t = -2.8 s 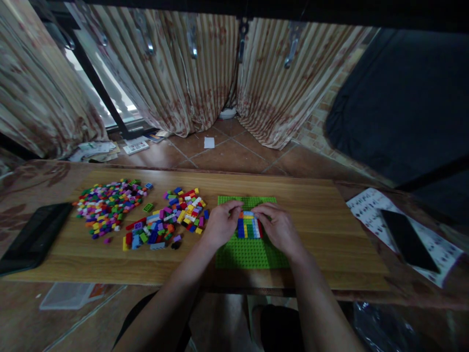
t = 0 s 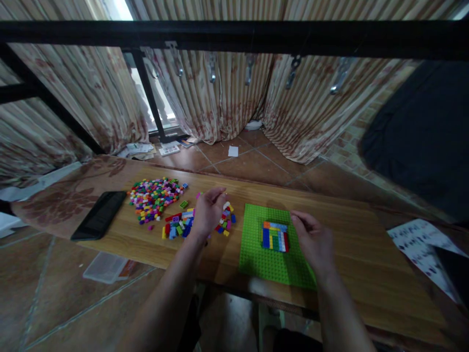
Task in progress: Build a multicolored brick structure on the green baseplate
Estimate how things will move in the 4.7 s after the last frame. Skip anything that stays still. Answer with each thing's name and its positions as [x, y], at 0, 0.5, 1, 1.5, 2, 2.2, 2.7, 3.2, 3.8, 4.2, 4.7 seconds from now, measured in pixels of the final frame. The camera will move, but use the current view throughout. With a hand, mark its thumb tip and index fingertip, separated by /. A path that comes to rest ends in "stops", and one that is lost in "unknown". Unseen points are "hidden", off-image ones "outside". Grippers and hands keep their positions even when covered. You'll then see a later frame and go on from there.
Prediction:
small orange brick: hidden hidden hidden hidden [240, 223] [250, 230] [293, 226] [282, 225] [223, 241] [222, 237] [222, 236]
left hand: [229, 195]/[229, 190] [203, 200]/[208, 199] [198, 223]/[205, 223] [203, 225]/[209, 226] [243, 228]/[245, 226] [256, 235]/[258, 230] [260, 231]/[262, 224] [261, 232]/[266, 227] [207, 215]/[209, 216] [205, 217]/[205, 219] [209, 218]/[209, 226]
right hand: [294, 216]/[289, 215] [277, 226]/[272, 222] [279, 224]/[274, 223] [287, 219]/[282, 217] [256, 231]/[253, 220] [250, 236]/[246, 229] [292, 229]/[288, 224] [282, 227]/[281, 224] [225, 243]/[221, 240] [226, 240]/[221, 234] [233, 233]/[227, 229]

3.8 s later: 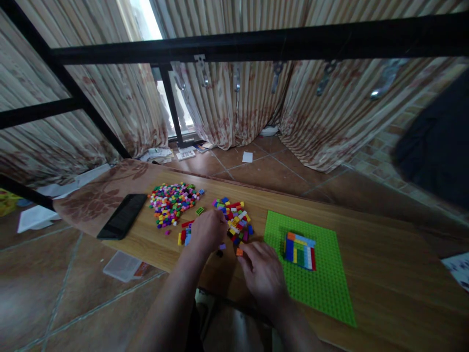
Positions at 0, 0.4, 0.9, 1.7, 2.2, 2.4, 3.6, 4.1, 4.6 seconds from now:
long yellow brick: hidden hidden hidden [268, 247] [306, 241] [301, 239] stops
left hand: [223, 223]/[225, 225] [221, 225]/[221, 227] [225, 227]/[225, 235] [271, 245]/[267, 248] [277, 236]/[281, 229] [285, 233]/[291, 225] [294, 234]/[302, 233] [296, 233]/[304, 235] [251, 199]/[252, 198]
right hand: [242, 255]/[237, 251] [242, 252]/[237, 245] [251, 246]/[244, 240] [269, 250]/[261, 244] [314, 245]/[307, 242] [310, 241]/[304, 238] [309, 237]/[304, 234] [311, 236]/[306, 234] [332, 232]/[322, 230]

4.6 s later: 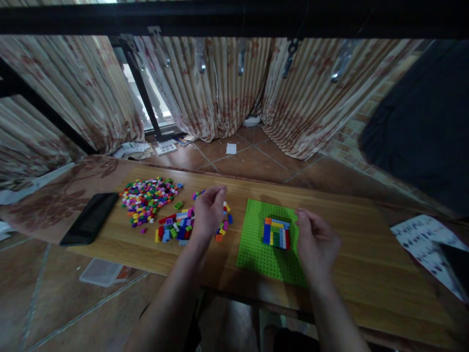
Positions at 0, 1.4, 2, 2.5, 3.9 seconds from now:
small yellow brick: hidden hidden [257, 221] [297, 224] [287, 222]
left hand: [226, 190]/[228, 189] [207, 192]/[208, 191] [232, 202]/[234, 200] [262, 216]/[266, 214] [281, 222]/[287, 226]
right hand: [301, 214]/[294, 213] [223, 235]/[216, 231] [260, 223]/[253, 219] [300, 226]/[294, 223] [288, 224]/[288, 218]

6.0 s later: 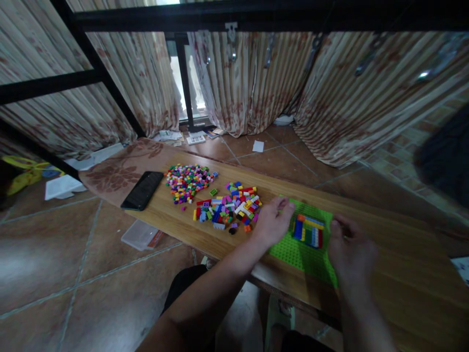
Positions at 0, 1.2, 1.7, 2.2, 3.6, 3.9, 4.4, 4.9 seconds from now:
long pale gray-blue brick: [218, 226] [227, 222] [324, 221] [325, 230] [317, 227] [317, 226] [318, 226] [316, 219]
left hand: [292, 204]/[293, 203] [215, 172]/[214, 170] [277, 209]/[283, 208] [302, 225]/[311, 220] [311, 229]/[312, 225] [311, 227]/[311, 225] [311, 227]/[310, 223] [309, 219]/[312, 213]
right hand: [333, 223]/[332, 217] [227, 226]/[225, 223] [326, 225]/[325, 222] [330, 232]/[326, 232] [328, 228]/[321, 226] [330, 227]/[323, 225] [327, 227]/[323, 220] [322, 225]/[321, 221]

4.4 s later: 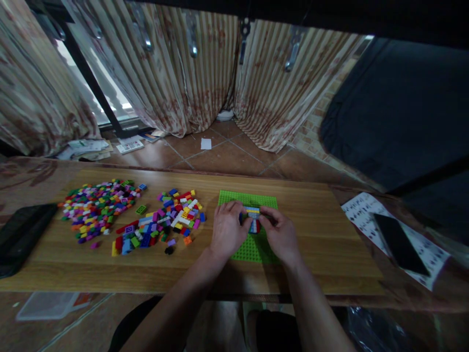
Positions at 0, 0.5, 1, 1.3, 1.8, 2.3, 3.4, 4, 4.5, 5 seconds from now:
long dark blue brick: [146, 240] [146, 240] [146, 240] [146, 240] [146, 240] hidden [145, 247] [150, 233] [244, 216] [254, 222]
left hand: [249, 219]/[247, 215] [246, 212]/[247, 205] [247, 211]/[247, 205] [246, 211]/[247, 208] [226, 198]/[230, 196] [156, 186]/[164, 186] [73, 195]/[75, 191] [100, 190]/[101, 187] [217, 212]/[221, 208] [243, 225]/[245, 218]
right hand: [260, 215]/[258, 209] [257, 214]/[257, 209] [256, 214]/[257, 209] [256, 213]/[256, 208] [277, 204]/[275, 204] [249, 208]/[246, 206] [146, 252]/[140, 239] [147, 239]/[144, 233] [251, 214]/[251, 209] [265, 219]/[262, 220]

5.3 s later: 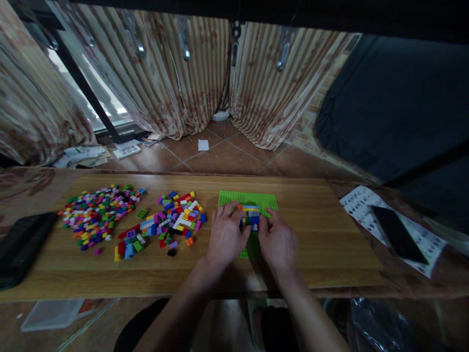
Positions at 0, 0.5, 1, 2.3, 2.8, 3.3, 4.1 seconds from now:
left hand: [247, 226]/[246, 219] [246, 223]/[247, 221] [248, 224]/[248, 220] [247, 232]/[247, 214] [186, 192]/[194, 193] [101, 197]/[115, 193] [16, 218]/[32, 210]
right hand: [263, 218]/[265, 211] [266, 217]/[265, 213] [261, 216]/[260, 214] [266, 212]/[261, 219] [276, 205]/[270, 207] [221, 234]/[217, 232] [135, 275]/[121, 270]

